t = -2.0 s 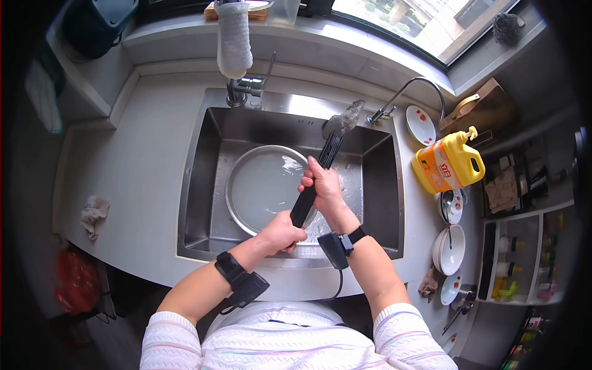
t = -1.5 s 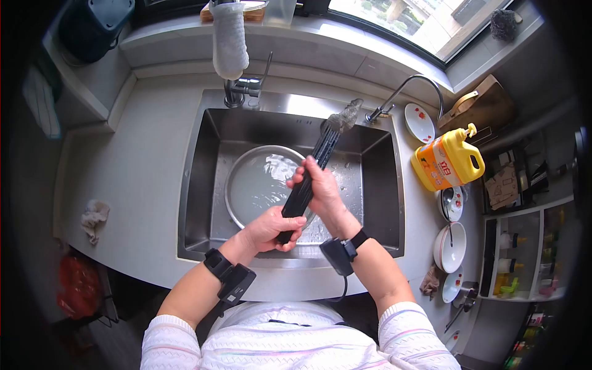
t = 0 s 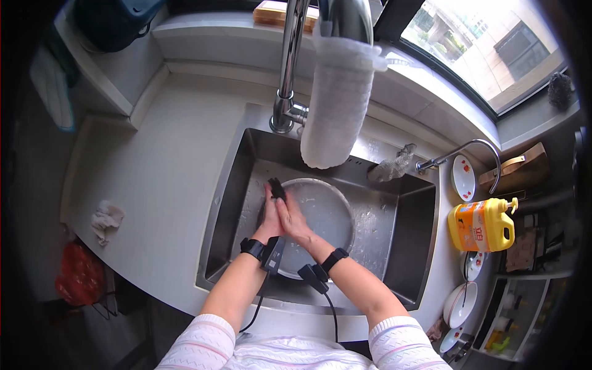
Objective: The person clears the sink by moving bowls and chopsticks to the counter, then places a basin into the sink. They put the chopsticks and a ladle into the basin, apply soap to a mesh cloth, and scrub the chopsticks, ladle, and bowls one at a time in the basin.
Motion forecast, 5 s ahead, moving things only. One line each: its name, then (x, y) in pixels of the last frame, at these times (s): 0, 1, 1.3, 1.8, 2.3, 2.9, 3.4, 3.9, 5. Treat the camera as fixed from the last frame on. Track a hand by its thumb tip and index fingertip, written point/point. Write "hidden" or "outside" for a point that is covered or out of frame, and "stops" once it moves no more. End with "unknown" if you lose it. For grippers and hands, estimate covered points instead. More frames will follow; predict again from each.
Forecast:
bundle of black chopsticks: (281, 211) (300, 213) (302, 215) (294, 209) (297, 207) (302, 217) (295, 212) (287, 209) (298, 205)
left hand: (263, 189)/(292, 194) (276, 185)/(303, 185) (269, 190)/(302, 195) (275, 188)/(303, 191) (267, 185)/(295, 192) (275, 190)/(305, 198) (274, 185)/(297, 187) (269, 188)/(296, 192) (268, 186)/(295, 192)
right hand: (284, 198)/(280, 197) (299, 194)/(295, 192) (305, 194)/(297, 199) (295, 194)/(294, 192) (307, 193)/(298, 199) (303, 193)/(301, 195) (288, 192)/(288, 187) (289, 202)/(292, 195) (311, 193)/(304, 198)

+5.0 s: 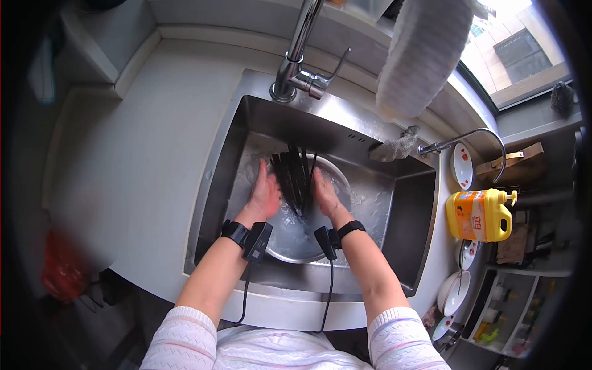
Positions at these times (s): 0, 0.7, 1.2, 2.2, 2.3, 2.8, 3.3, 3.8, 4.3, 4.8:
bundle of black chopsticks: (295, 182) (287, 179) (340, 206) (293, 178) (293, 177) (283, 181) (287, 183) (289, 188) (281, 181) (290, 177)
left hand: (264, 160)/(293, 168) (299, 178)/(298, 174) (327, 236)/(321, 232) (273, 155)/(291, 166) (273, 155)/(292, 164) (269, 159)/(291, 164) (265, 158)/(287, 165) (270, 161)/(292, 165) (263, 157)/(285, 162) (288, 166)/(289, 166)
right hand: (311, 169)/(301, 175) (294, 205)/(301, 192) (372, 158)/(364, 176) (309, 167)/(301, 174) (307, 168)/(302, 175) (288, 174)/(287, 168) (297, 170)/(289, 174) (292, 174)/(288, 168) (286, 176)/(282, 170) (306, 187)/(301, 188)

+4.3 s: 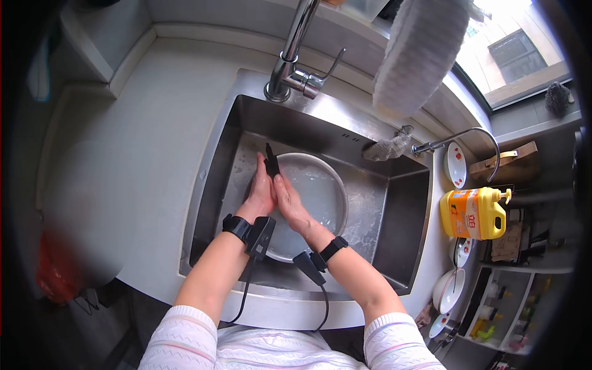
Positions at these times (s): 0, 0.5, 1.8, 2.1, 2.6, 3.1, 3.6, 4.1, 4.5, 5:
bundle of black chopsticks: (276, 180) (285, 177) (313, 200) (337, 207) (325, 197) (281, 179) (278, 182) (285, 181) (277, 183) (277, 185)
left hand: (258, 157)/(280, 162) (283, 165)/(283, 166) (326, 212)/(324, 204) (318, 242)/(312, 233) (316, 229)/(313, 220) (258, 158)/(283, 171) (261, 160)/(287, 165) (262, 160)/(282, 169) (280, 177)/(273, 176) (285, 175)/(283, 171)
right hand: (281, 176)/(277, 170) (301, 187)/(295, 187) (309, 167)/(309, 170) (389, 154)/(380, 172) (346, 137)/(346, 154) (301, 164)/(294, 177) (284, 168)/(278, 168) (303, 170)/(296, 178) (302, 186)/(302, 181) (291, 202)/(290, 193)

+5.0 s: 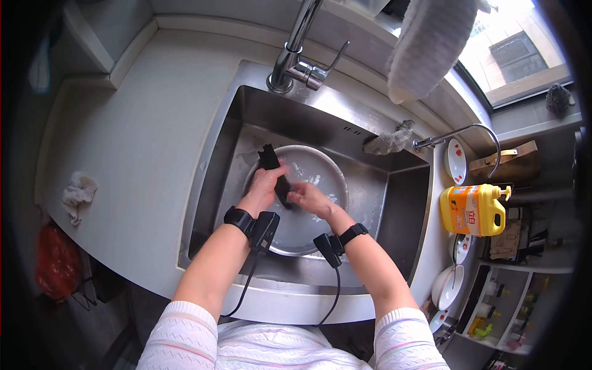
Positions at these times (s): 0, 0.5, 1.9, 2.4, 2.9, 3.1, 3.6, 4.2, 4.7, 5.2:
bundle of black chopsticks: (278, 178) (331, 197) (279, 171) (290, 179) (284, 174) (298, 185) (318, 208) (324, 214) (331, 207) (277, 206)
left hand: (287, 167)/(284, 163) (316, 227)/(312, 220) (261, 148)/(276, 155) (268, 152)/(286, 162) (288, 173)/(290, 165) (304, 184)/(307, 175) (319, 214)/(328, 207) (326, 222)/(333, 215) (305, 244)/(305, 234) (274, 234)/(269, 235)
right hand: (292, 195)/(291, 186) (365, 142)/(357, 160) (289, 163)/(281, 166) (303, 163)/(294, 169) (294, 187)/(290, 187) (306, 197)/(304, 192) (334, 206)/(334, 198) (324, 217)/(328, 199) (378, 161)/(367, 176) (296, 186)/(291, 199)

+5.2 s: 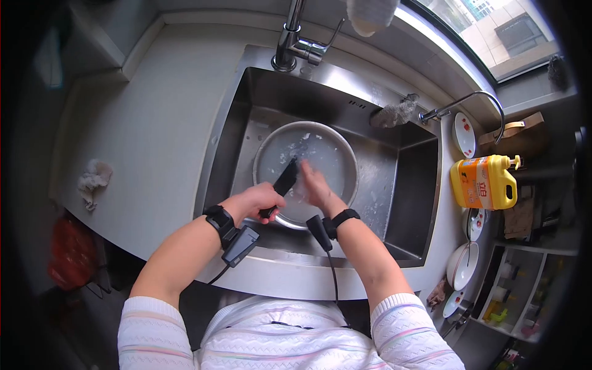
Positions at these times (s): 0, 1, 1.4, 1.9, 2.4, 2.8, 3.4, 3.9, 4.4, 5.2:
bundle of black chopsticks: (287, 178) (310, 172) (297, 156) (280, 148) (284, 153) (326, 164) (340, 187) (356, 199) (393, 229) (351, 217)
left hand: (285, 206)/(279, 207) (316, 211)/(310, 210) (290, 165)/(291, 156) (280, 139)/(286, 140) (294, 148)/(292, 144) (340, 179)/(338, 168) (344, 204)/(349, 187) (339, 223)/(340, 213) (335, 238)/(343, 222) (329, 258)/(324, 258)
right hand: (305, 161)/(302, 175) (298, 165)/(304, 159) (289, 165)/(297, 155) (296, 156)/(298, 163) (304, 170)/(303, 166) (314, 159)/(315, 150) (328, 188)/(330, 185) (371, 188)/(369, 191) (431, 231)/(420, 228) (449, 330)/(448, 326)

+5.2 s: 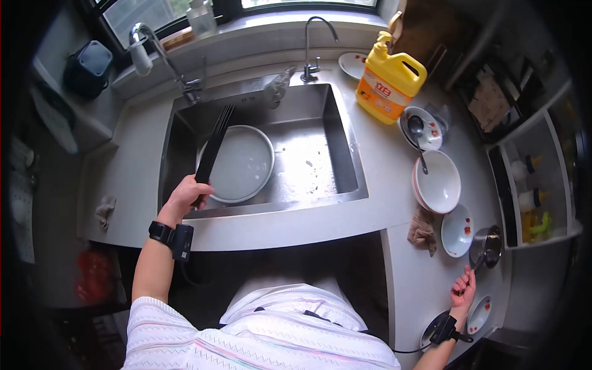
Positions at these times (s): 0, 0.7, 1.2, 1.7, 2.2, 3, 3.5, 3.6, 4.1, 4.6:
bundle of black chopsticks: (211, 154) (202, 164) (212, 167) (216, 170) (209, 168) (121, 143) stops
small steel saucepan: (486, 247) (349, 163) (241, 137) (247, 135) (266, 113) (127, 142) (123, 149) stops
left hand: (213, 190)/(207, 190) (192, 187)/(191, 186) (200, 183)/(197, 186) (203, 183)/(202, 185) (177, 187)/(178, 181) (107, 172)/(106, 165) (109, 167)/(110, 147) (111, 167)/(112, 147) (113, 171)/(107, 147) (101, 179)/(94, 168)
right hand: (473, 272)/(470, 268) (348, 255)/(344, 253) (244, 194)/(249, 196) (256, 191)/(263, 191) (286, 174)/(287, 166) (131, 167)/(136, 169) (136, 162)/(148, 154) (149, 161)/(159, 155) (364, 193)/(364, 194) (449, 212)/(446, 213)

